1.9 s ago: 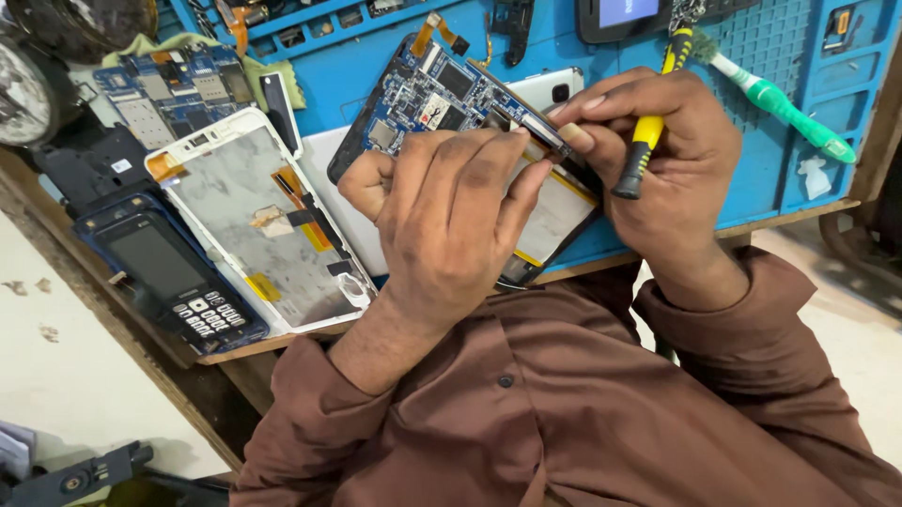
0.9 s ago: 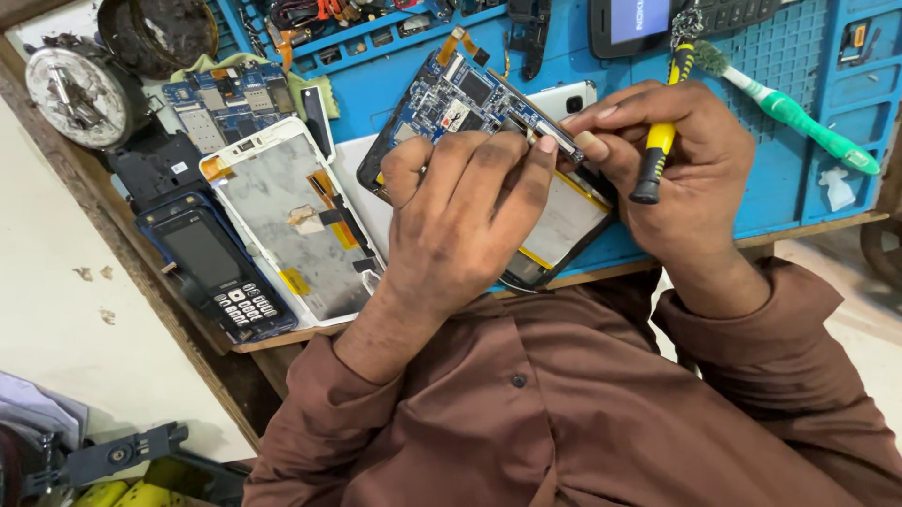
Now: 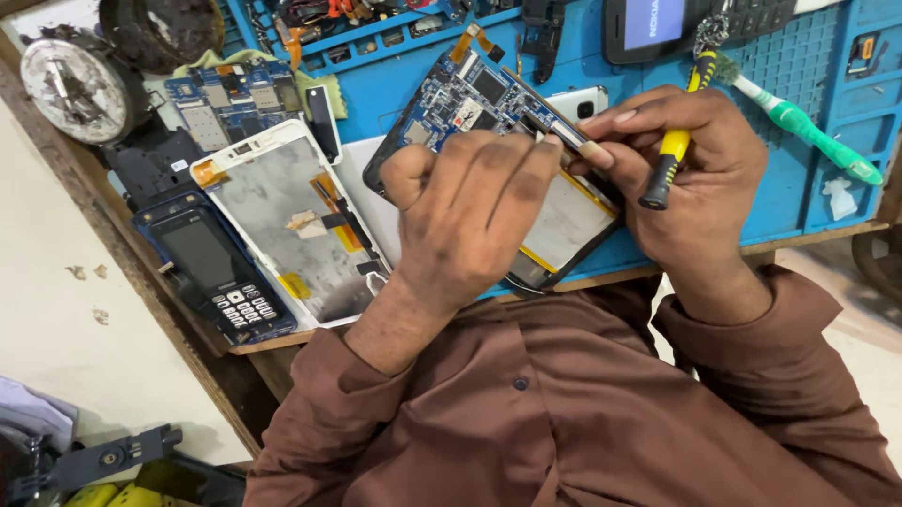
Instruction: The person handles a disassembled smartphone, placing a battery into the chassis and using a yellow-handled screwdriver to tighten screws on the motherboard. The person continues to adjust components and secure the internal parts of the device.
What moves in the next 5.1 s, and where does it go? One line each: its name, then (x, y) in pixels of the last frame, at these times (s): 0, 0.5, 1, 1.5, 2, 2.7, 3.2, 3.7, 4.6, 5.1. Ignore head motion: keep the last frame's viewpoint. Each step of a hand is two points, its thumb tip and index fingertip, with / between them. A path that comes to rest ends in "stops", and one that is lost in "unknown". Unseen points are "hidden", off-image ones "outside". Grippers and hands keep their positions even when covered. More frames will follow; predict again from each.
yellow and black screwdriver: (678, 138) (674, 140) (676, 137) (676, 138) (674, 139) (672, 142) (678, 140) (675, 141) (690, 153) (681, 141)
left hand: (530, 178)/(544, 143) (523, 161)/(540, 138) (530, 160)/(535, 135) (535, 162)/(531, 135) (529, 167)/(536, 135) (533, 165)/(545, 139) (541, 163)/(555, 138) (543, 163)/(562, 156) (586, 168)/(542, 130) (568, 174)/(550, 133)
right hand: (604, 151)/(637, 126) (597, 144)/(624, 120) (599, 145)/(628, 118) (601, 146)/(627, 121) (597, 146)/(624, 126) (603, 143)/(627, 133) (607, 141)/(630, 127) (605, 140)/(628, 126) (619, 140)/(641, 132) (586, 151)/(633, 119)

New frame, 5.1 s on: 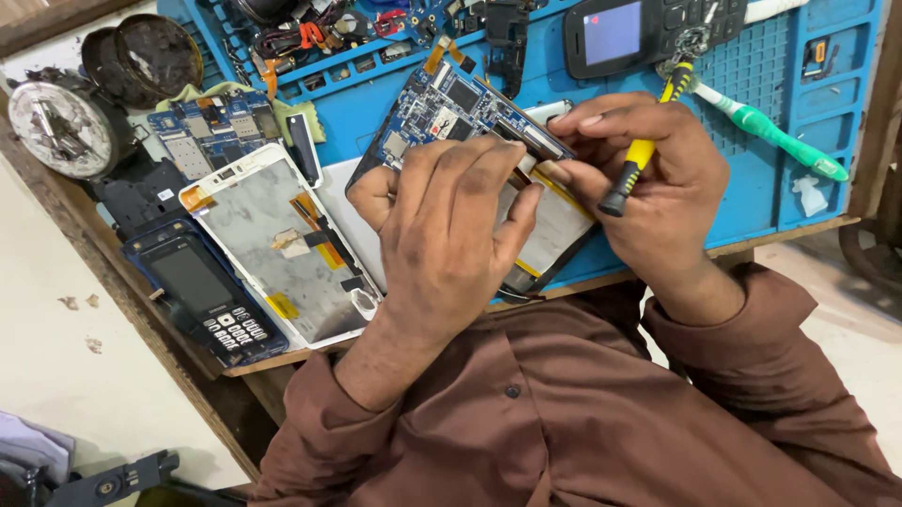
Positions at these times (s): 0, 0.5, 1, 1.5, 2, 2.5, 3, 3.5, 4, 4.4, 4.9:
yellow and black screwdriver: (643, 149) (631, 146) (630, 148) (617, 164) (628, 144) (625, 143) (628, 140) (640, 131) stops
left hand: (538, 186)/(516, 149) (527, 191)/(501, 136) (527, 181)/(496, 136) (518, 183)/(492, 139) (516, 187)/(487, 141) (521, 179)/(481, 139) (533, 185)/(486, 149) (531, 198)/(480, 160) (526, 189)/(491, 151) (529, 180)/(500, 142) (531, 181)/(501, 147)
right hand: (556, 162)/(596, 131) (540, 157)/(571, 135) (553, 148)/(575, 140) (533, 145)/(545, 144) (560, 141)/(576, 137) (549, 143)/(577, 126) (554, 139)/(581, 124) (562, 135)/(587, 127) (565, 138)/(589, 117) (559, 143)/(585, 127) (567, 139)/(592, 118)

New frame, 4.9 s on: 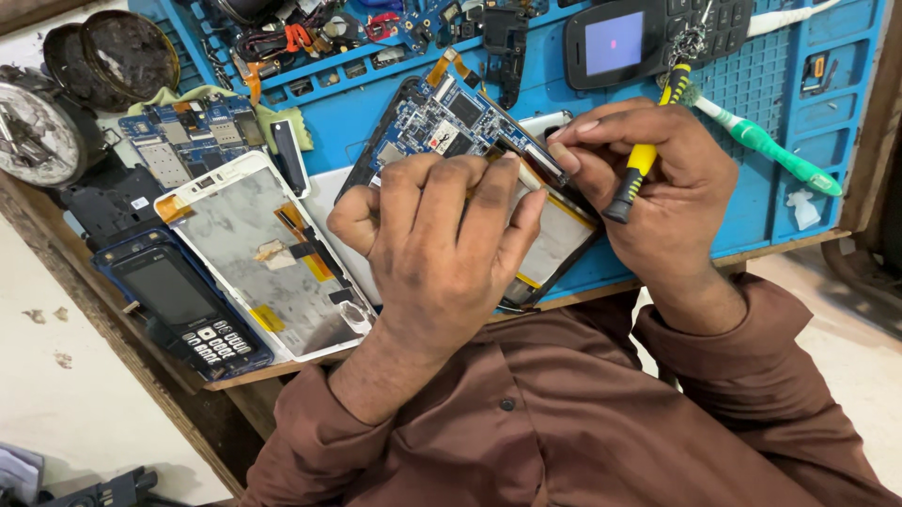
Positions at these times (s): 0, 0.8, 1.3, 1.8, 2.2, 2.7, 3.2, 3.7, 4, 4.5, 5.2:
left hand: (531, 197)/(502, 163) (535, 197)/(502, 161) (536, 196)/(504, 160) (540, 194)/(507, 157) (540, 194)/(510, 159) (543, 194)/(513, 158) (552, 185)/(511, 155) (541, 195)/(513, 147) (503, 195)/(521, 145) (515, 196)/(537, 158) (519, 185)/(534, 165)

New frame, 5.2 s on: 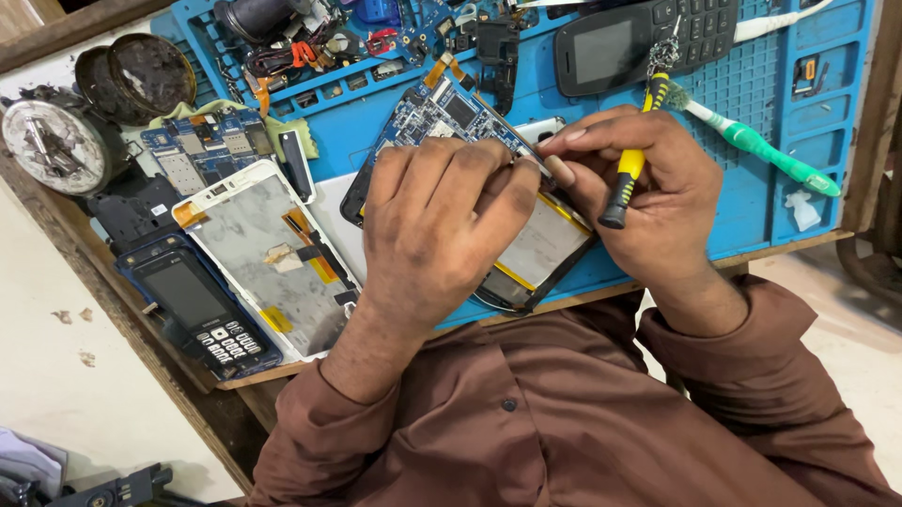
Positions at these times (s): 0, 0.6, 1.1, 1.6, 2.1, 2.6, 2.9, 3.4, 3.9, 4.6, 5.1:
left hand: (506, 188)/(518, 169) (514, 199)/(524, 176) (514, 200)/(530, 174) (514, 199)/(531, 170) (511, 192)/(525, 177) (513, 197)/(522, 176) (509, 195)/(521, 175) (516, 194)/(527, 191) (512, 195)/(529, 171) (502, 181)/(518, 163) (505, 175)/(519, 167)
right hand: (553, 165)/(579, 151) (560, 162)/(577, 148) (553, 184)/(571, 150) (554, 184)/(578, 152) (556, 187)/(581, 155) (548, 185)/(577, 164) (560, 173)/(584, 155) (563, 169)/(580, 159) stops

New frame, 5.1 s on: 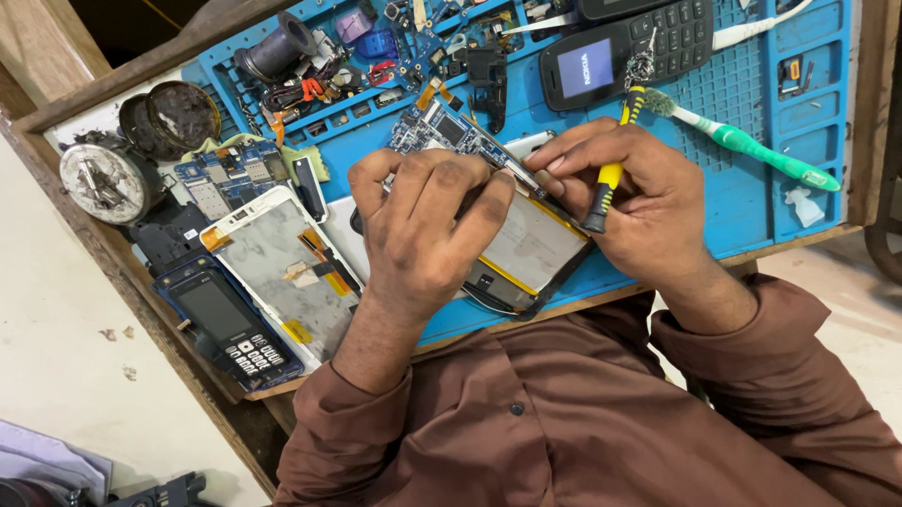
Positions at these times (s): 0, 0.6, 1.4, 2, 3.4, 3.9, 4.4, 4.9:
yellow and black screwdriver: (613, 168) (615, 170) (613, 170) (612, 167) (638, 225) (618, 225) (622, 241) (621, 238)
blue tablet motherboard: (437, 146) (436, 147) (434, 152) (433, 155) (425, 201) (421, 196) stops
left hand: (492, 187)/(504, 178) (491, 191)/(502, 173) (520, 209)/(486, 175) (523, 211)/(489, 182) (434, 251)/(361, 182) (452, 232)/(370, 162) (447, 225)/(349, 172) (449, 226)/(353, 174)
right hand: (553, 181)/(561, 168) (561, 183)/(567, 180) (546, 185)/(562, 162) (541, 195)/(563, 162) (530, 246)/(565, 214) (541, 231)/(543, 231) (550, 233)/(548, 235) (552, 226)/(549, 230)

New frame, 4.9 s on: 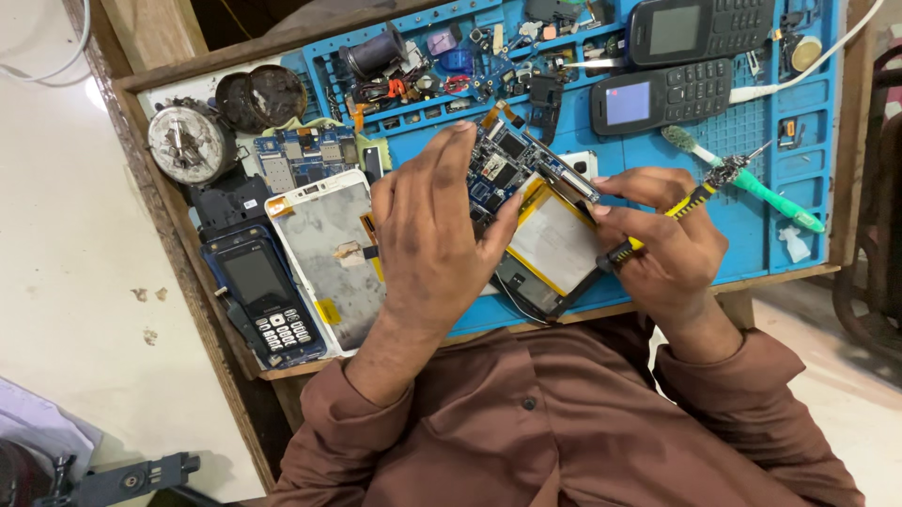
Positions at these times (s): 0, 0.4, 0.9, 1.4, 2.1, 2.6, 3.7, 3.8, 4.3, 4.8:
yellow and black screwdriver: (665, 220) (654, 211) (636, 216) (643, 207) (641, 229) (649, 229) (627, 269) (623, 270) (735, 254) (667, 286)
left hand: (516, 198)/(465, 127) (509, 209)/(455, 134) (376, 195)/(367, 162) (442, 237)/(422, 209) (438, 214)/(427, 171) (459, 220)/(427, 165) (502, 226)/(444, 154) (504, 223)/(446, 150) (499, 218)/(468, 169) (507, 215)/(472, 167)
right hand: (600, 212)/(608, 205) (579, 211)/(599, 207) (569, 207)/(586, 205) (573, 205)/(600, 199) (568, 243)/(590, 225) (574, 230)/(599, 220) (556, 292)/(572, 260) (549, 296)/(569, 258) (659, 251)/(677, 243) (598, 297)/(621, 275)

